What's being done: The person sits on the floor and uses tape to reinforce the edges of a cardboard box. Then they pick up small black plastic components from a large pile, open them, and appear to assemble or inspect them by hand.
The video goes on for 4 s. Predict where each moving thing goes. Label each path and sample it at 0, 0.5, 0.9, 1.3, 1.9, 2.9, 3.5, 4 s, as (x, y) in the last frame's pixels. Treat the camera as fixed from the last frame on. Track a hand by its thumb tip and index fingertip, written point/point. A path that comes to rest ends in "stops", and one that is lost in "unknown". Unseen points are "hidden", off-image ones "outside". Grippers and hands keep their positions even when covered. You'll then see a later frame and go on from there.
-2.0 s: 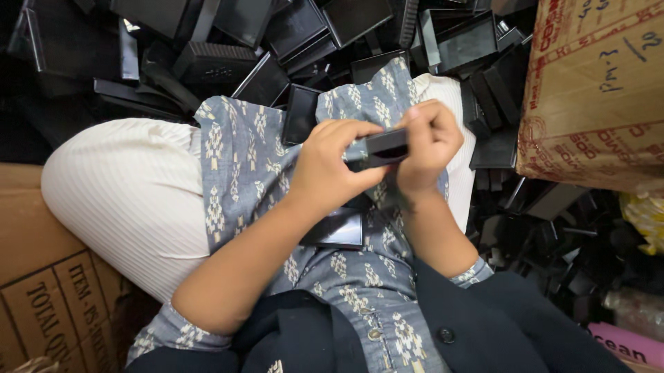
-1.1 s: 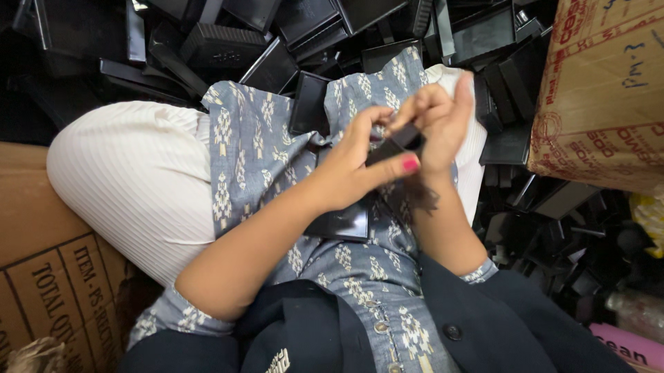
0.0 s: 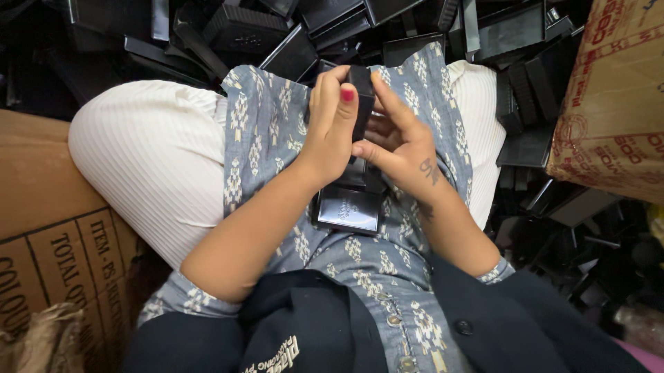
black plastic case: (359, 102) (410, 152) (388, 162) stops
black plastic case: hidden (333, 82) (334, 91) (365, 101) (350, 71) (383, 139) (372, 195) (349, 148)
left hand: (347, 91)/(354, 69) (363, 87)/(330, 68) (349, 124)/(306, 58) (361, 106)/(347, 85) (321, 53)/(345, 25) (392, 113)/(393, 120) (357, 79)/(347, 74) (363, 86)/(357, 77)
right hand: (354, 151)/(380, 76) (431, 127)/(413, 87) (433, 8)/outside (450, 4)/outside (370, 77)/(386, 37) (399, 102)/(396, 68) (369, 133)/(373, 117) (489, 0)/(499, 3)

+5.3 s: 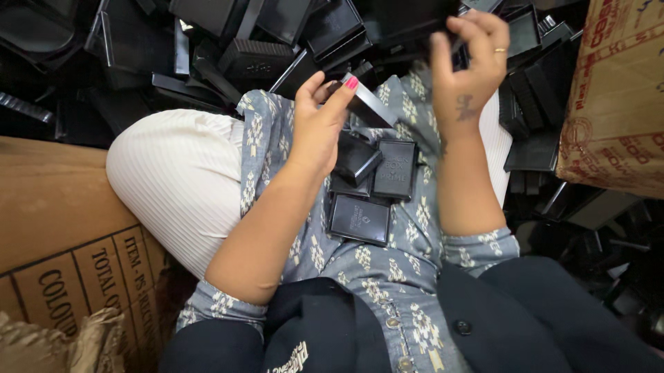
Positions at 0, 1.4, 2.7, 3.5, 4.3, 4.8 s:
black plastic case: (367, 102) (368, 95) (382, 102) (376, 221) stops
left hand: (347, 82)/(323, 69) (335, 73)/(335, 66) (386, 121)/(371, 61) (381, 175)/(354, 144) (368, 102)/(342, 68) (356, 180)/(358, 120)
right hand: (434, 38)/(446, 25) (401, 125)/(393, 93) (375, 159)/(369, 103) (394, 250)/(376, 185) (353, 71)/(348, 73) (335, 54)/(361, 24)

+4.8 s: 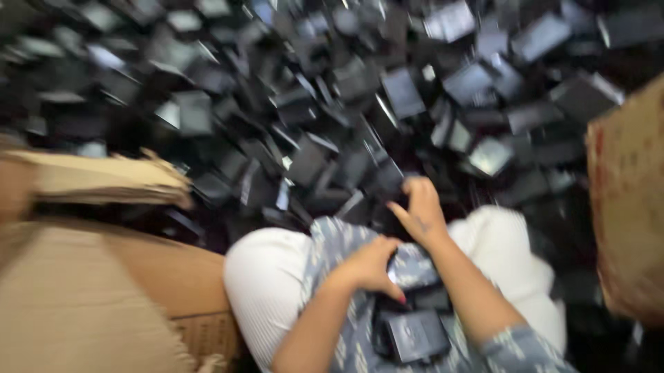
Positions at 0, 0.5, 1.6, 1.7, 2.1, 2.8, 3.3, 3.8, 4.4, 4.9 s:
black plastic case: hidden (359, 209) (390, 212) (390, 216) (401, 220) (402, 220) (407, 221) (432, 235) (377, 318) (377, 318)
left hand: (404, 299)/(406, 246) (370, 198)/(360, 192) (383, 207)/(370, 186) (386, 211)/(378, 189) (392, 219)/(391, 196) (399, 218)/(397, 201) (412, 234)/(398, 202) (391, 202)/(408, 200) (405, 266)/(392, 252) (423, 299)/(402, 257)
right hand: (384, 197)/(402, 179) (389, 220)/(399, 190) (397, 222)/(404, 179) (396, 225)/(400, 183) (399, 224)/(398, 185) (389, 239)/(394, 187) (400, 239)/(398, 184) (418, 256)/(418, 199) (420, 223)/(423, 199) (406, 226)/(398, 191)

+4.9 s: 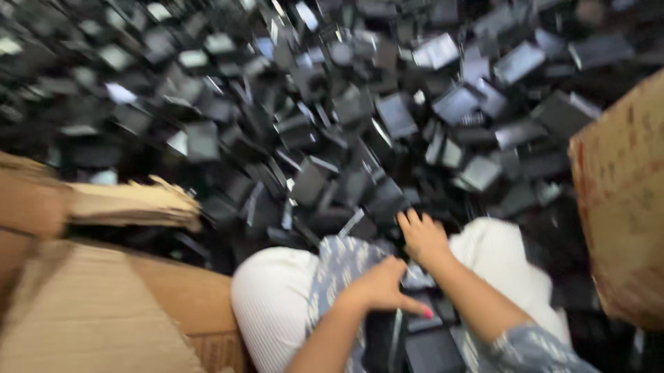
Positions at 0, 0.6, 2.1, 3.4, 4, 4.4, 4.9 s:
black plastic case: hidden hidden hidden hidden hidden (432, 204) (397, 224)
left hand: (427, 315)/(405, 273) (430, 305)/(403, 268) (431, 306)/(403, 268) (367, 218)/(378, 213) (343, 214)/(367, 221) (355, 213)/(370, 218) (388, 233)/(374, 215)
right hand: (407, 242)/(397, 209) (408, 231)/(395, 207) (399, 245)/(397, 211) (384, 232)/(390, 264) (412, 246)/(413, 237) (422, 213)/(430, 200) (401, 238)/(399, 226)

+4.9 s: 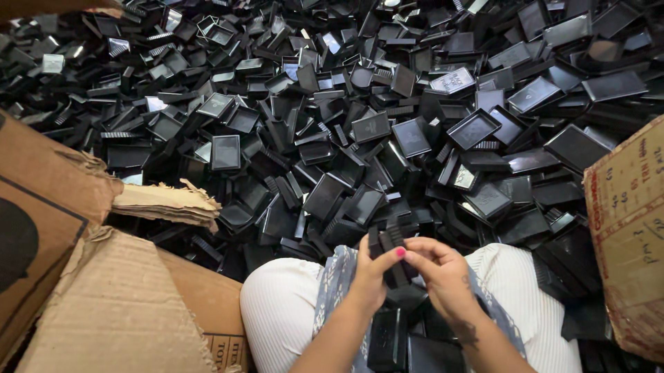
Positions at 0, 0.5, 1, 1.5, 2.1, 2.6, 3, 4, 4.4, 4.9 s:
black plastic case: (386, 254) (381, 244) (391, 245) (379, 250) (358, 263) (384, 275) (386, 271) (393, 257) (339, 249) (355, 260)
black plastic case: (407, 243) (403, 242) (412, 241) (397, 250) (403, 254) (408, 258) (414, 239) (442, 240) (430, 359) (435, 321)
left hand: (398, 251)/(385, 232) (405, 255)/(383, 226) (415, 273)/(398, 236) (401, 268)/(388, 241) (359, 249)/(357, 245) (396, 264)/(398, 251) (403, 267)/(388, 253) (413, 275)/(389, 242) (341, 232)/(340, 231) (344, 242)/(357, 241)
right hand: (411, 257)/(409, 245) (396, 282)/(394, 252) (400, 289)/(399, 251) (396, 305)/(400, 266) (424, 217)/(437, 205) (408, 242)/(399, 235) (407, 250)/(413, 228) (438, 251)/(438, 231) outside/(428, 323) (388, 265)/(414, 238)

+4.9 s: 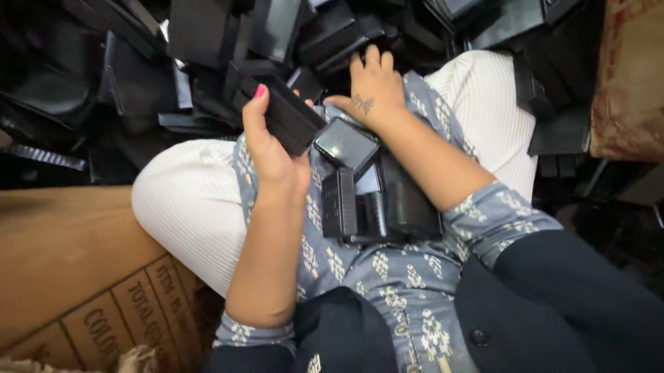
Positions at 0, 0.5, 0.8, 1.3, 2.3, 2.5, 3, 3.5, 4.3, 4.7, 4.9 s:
black plastic case: (282, 114) (294, 109) (297, 110) (318, 108) (375, 106) (470, 81) (402, 238) stops
ribbed black plastic case half: hidden hidden hidden (350, 85) (340, 110) (293, 112) (297, 120) (306, 124) (333, 112) (336, 114) (341, 105)
notched black plastic case half: hidden hidden hidden hidden hidden hidden hidden hidden (362, 139) (428, 81) (369, 106)
left hand: (258, 93)/(278, 85) (280, 87)/(290, 90) (288, 86)/(290, 88) (324, 102)/(309, 67) (370, 123)/(334, 72) (300, 87)/(277, 64) (270, 82)/(282, 77) (264, 93)/(289, 87) (304, 92)/(320, 69) (312, 110)/(319, 63) (332, 134)/(329, 67)
right hand: (328, 104)/(356, 58) (346, 102)/(356, 62) (351, 104)/(364, 59) (373, 118)/(373, 83) (365, 153)/(387, 46) (444, 133)/(475, 21) (449, 209)/(426, 148) (363, 91)/(358, 76) (351, 165)/(349, 107) (389, 135)/(432, 53) (359, 167)/(373, 82)

